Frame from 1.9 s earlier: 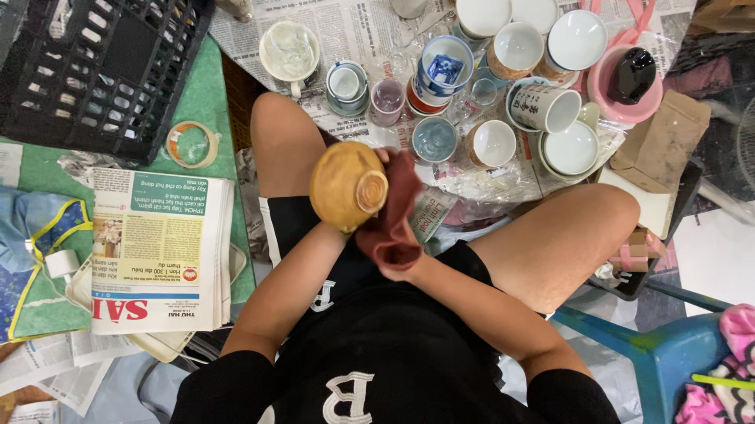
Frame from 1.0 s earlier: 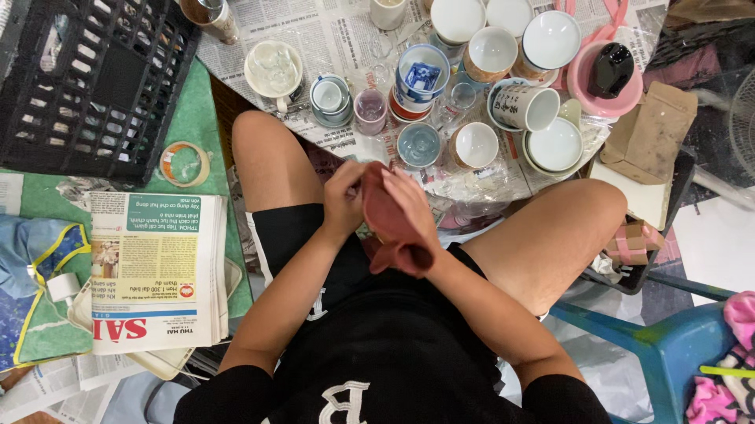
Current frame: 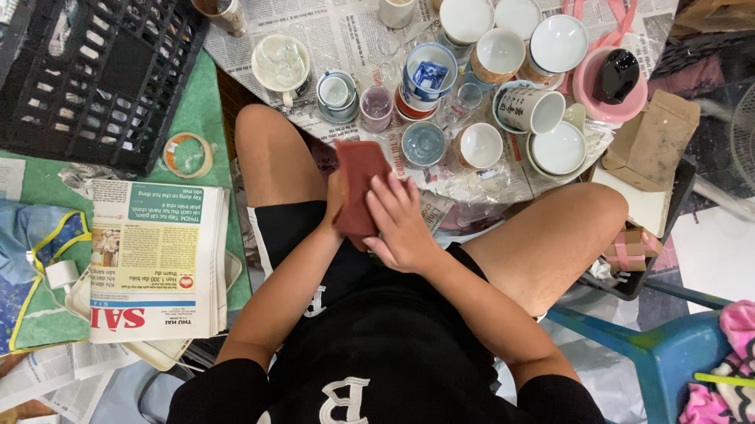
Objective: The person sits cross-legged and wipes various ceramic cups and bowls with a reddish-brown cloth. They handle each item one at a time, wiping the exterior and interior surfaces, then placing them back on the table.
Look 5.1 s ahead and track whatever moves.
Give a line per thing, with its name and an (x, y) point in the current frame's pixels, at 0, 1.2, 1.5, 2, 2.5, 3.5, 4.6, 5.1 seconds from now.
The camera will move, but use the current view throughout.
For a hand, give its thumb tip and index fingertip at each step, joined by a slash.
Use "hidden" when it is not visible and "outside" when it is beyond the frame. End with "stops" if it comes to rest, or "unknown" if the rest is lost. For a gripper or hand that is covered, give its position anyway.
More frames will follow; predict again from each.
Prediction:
mustard-yellow ceramic bowl: hidden (390, 194) (403, 212) (393, 235) (372, 183) (370, 189) (348, 190) (381, 199)
reddish-brown cloth: (360, 191) (397, 222) (405, 224) (419, 228) (453, 202) (380, 229) (366, 202) (405, 201)
left hand: (371, 175)/(376, 161) (390, 200)/(392, 180) (406, 243)/(405, 187) (396, 281)/(406, 192) (351, 217)/(364, 168) (371, 231)/(402, 175) (349, 208)/(379, 157) (378, 214)/(394, 169)
right hand: (363, 241)/(370, 192) (406, 207)/(424, 168) (427, 197)/(425, 180) (417, 207)/(418, 207) (523, 163)/(487, 155) (374, 232)/(375, 210) (373, 224)/(368, 184) (404, 195)/(403, 173)

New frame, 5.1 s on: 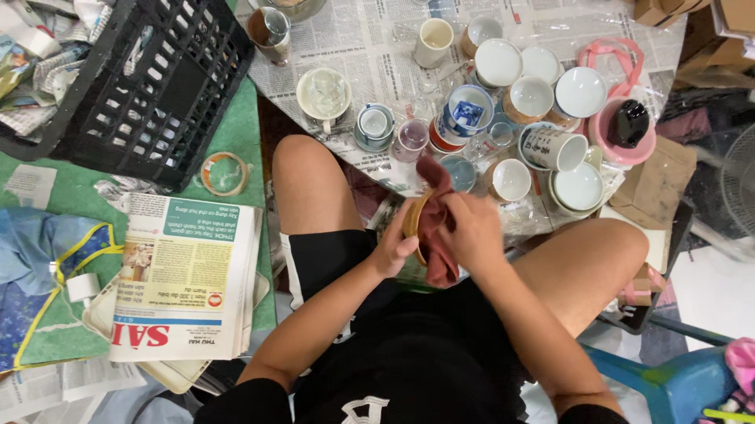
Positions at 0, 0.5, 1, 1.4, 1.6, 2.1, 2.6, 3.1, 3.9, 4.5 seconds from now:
mustard-yellow ceramic bowl: (415, 224) (410, 206) (389, 205) (398, 210) (399, 220) (410, 201) (431, 208) (395, 211) (389, 241) (418, 214)
reddish-brown cloth: (439, 226) (424, 229) (415, 249) (418, 234) (432, 238) (490, 263) (467, 266) (425, 224) (399, 199) (385, 231)
left hand: (415, 238)/(426, 196) (397, 230)/(415, 192) (377, 226)/(407, 184) (392, 226)/(414, 185) (382, 205)/(415, 187) (362, 192)/(401, 179) (390, 205)/(421, 197) (383, 211)/(426, 198) (360, 228)/(401, 185) (369, 212)/(387, 189)
right hand: (438, 221)/(438, 200) (425, 224)/(432, 208) (405, 252)/(408, 240) (409, 233)/(407, 216) (439, 251)/(435, 222) (519, 253)/(522, 249) (501, 223)/(510, 217) (437, 217)/(456, 183) (407, 276)/(414, 225) (396, 275)/(389, 251)

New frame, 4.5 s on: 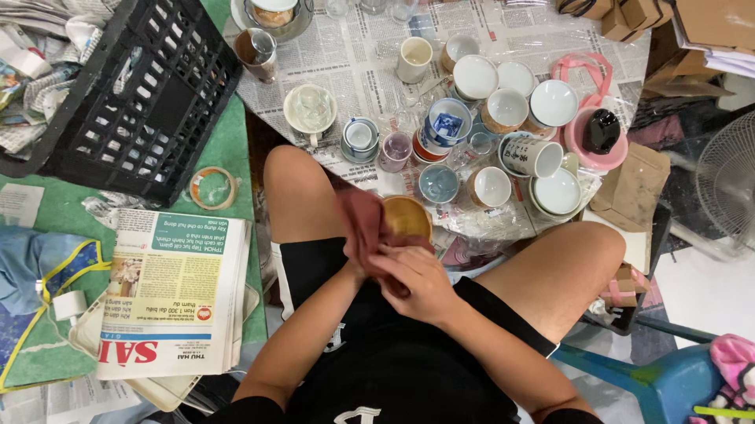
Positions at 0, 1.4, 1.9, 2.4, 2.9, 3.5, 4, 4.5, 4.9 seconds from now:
mustard-yellow ceramic bowl: (403, 221) (378, 199) (409, 234) hidden hidden hidden hidden hidden hidden
reddish-brown cloth: (370, 236) (461, 255) (469, 198) (381, 238) (379, 237) (403, 227) (394, 240) (384, 248) (408, 230)
left hand: (355, 220)/(373, 198) (336, 211)/(370, 187) (387, 222)/(401, 207) (421, 248)/(425, 218) (407, 236)/(416, 219) (410, 248)/(396, 207) (416, 248)/(410, 209) (388, 238)/(399, 211) (437, 248)/(432, 197)
right hand: (382, 279)/(374, 255) (475, 259)/(479, 243) (503, 224)/(478, 193) (408, 248)/(396, 219) (423, 228)/(418, 207) (446, 232)/(442, 215) (413, 240)/(425, 227) (412, 250)/(417, 225) (433, 239)/(430, 220)

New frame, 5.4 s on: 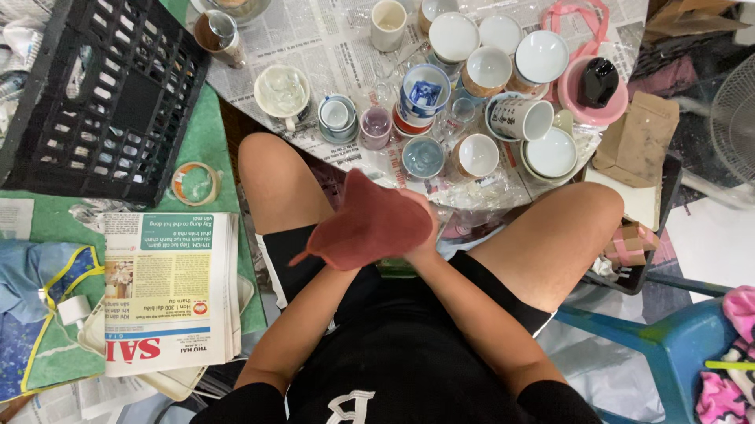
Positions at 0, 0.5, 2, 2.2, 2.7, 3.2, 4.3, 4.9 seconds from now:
reddish-brown cloth: (369, 226) (387, 225) (410, 217) (396, 210) (409, 218) (399, 225) (374, 239) (401, 209)
left hand: (407, 218)/(410, 194) (429, 199)/(421, 192) (420, 210)/(429, 198) (419, 207)/(426, 193) (414, 207)/(420, 191) (410, 207)/(417, 190) (396, 215)/(401, 193) (398, 204)/(409, 188)
right hand: (396, 212)/(401, 193) (419, 220)/(412, 206) (438, 209)/(444, 194) (429, 208)/(430, 190) (433, 210)/(442, 196) (420, 209)/(427, 191) (392, 225)/(388, 191) (433, 201)/(438, 181)

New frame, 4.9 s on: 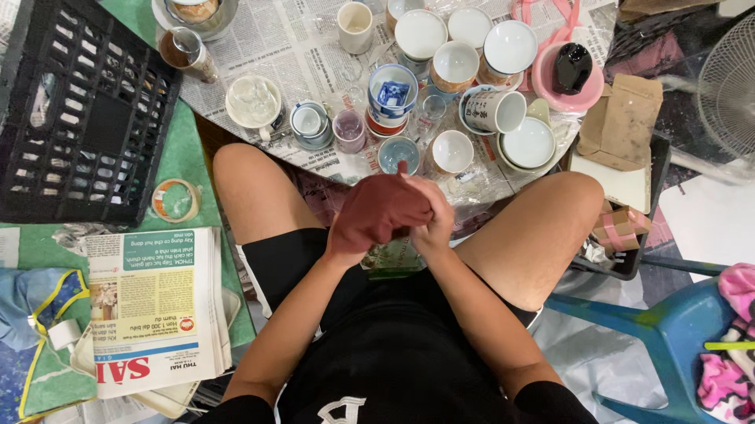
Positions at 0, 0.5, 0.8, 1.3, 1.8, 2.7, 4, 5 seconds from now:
reddish-brown cloth: (377, 211) (354, 219) (395, 202) (381, 203) (377, 203) (366, 231) (377, 231) (436, 180)
left hand: (376, 206)/(387, 188) (375, 210)/(379, 190) (386, 218)/(387, 200) (384, 222)/(379, 194) (379, 220)/(373, 199) (388, 231)/(390, 216) (389, 224)/(393, 211) (274, 97)/(284, 122)
right hand: (407, 200)/(410, 180) (377, 221)/(377, 203) (401, 202)/(412, 177) (388, 211)/(372, 202) (405, 203)/(404, 175) (387, 225)/(397, 200) (404, 204)/(402, 189) (434, 165)/(435, 147)

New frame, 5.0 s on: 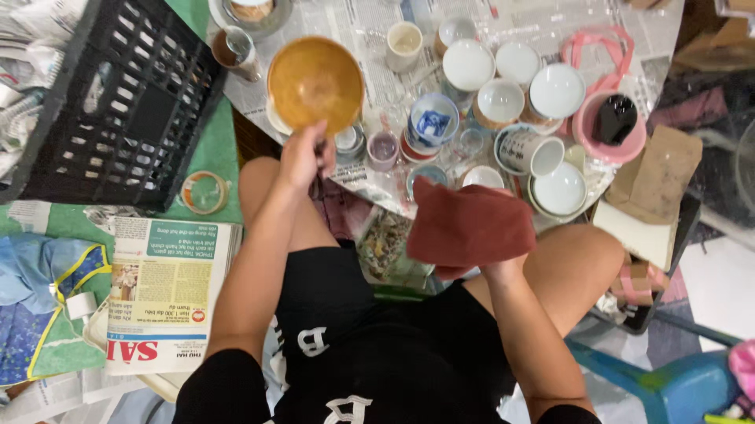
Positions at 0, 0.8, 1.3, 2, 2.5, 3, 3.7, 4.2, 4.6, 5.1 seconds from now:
mustard-yellow ceramic bowl: (315, 85) (357, 20) (349, 31) (343, 41) stops
reddish-brown cloth: (467, 227) (437, 199) (416, 214) (424, 220) (409, 218) (408, 217) (404, 224) (397, 241) (419, 221) (456, 223)
cream ceramic cup: (403, 46) (403, 46) (403, 46) (416, 50) (360, 7) (353, 9) (339, 25) (329, 36) stops
small clear glass: (296, 111) (296, 111) (296, 111) (296, 111) hidden hidden hidden (300, 95) (283, 84) (389, 208)
left hand: (318, 122)/(323, 146) (364, 38)/(363, 49) (350, 35)/(358, 58) (412, 72)/(422, 26) (370, 27)/outside (369, 50)/(365, 29) (337, 54)/(337, 60) (310, 92)/(302, 71) (288, 81)/(280, 54) (396, 217)/(409, 192)
right hand: (468, 213)/(470, 194) (453, 192)/(438, 170) (421, 228)/(413, 198) (432, 236)/(419, 203) (420, 229)/(405, 201) (417, 230)/(402, 203) (409, 232)/(395, 207) (408, 234)/(399, 217) (440, 210)/(432, 194) (454, 218)/(434, 206)

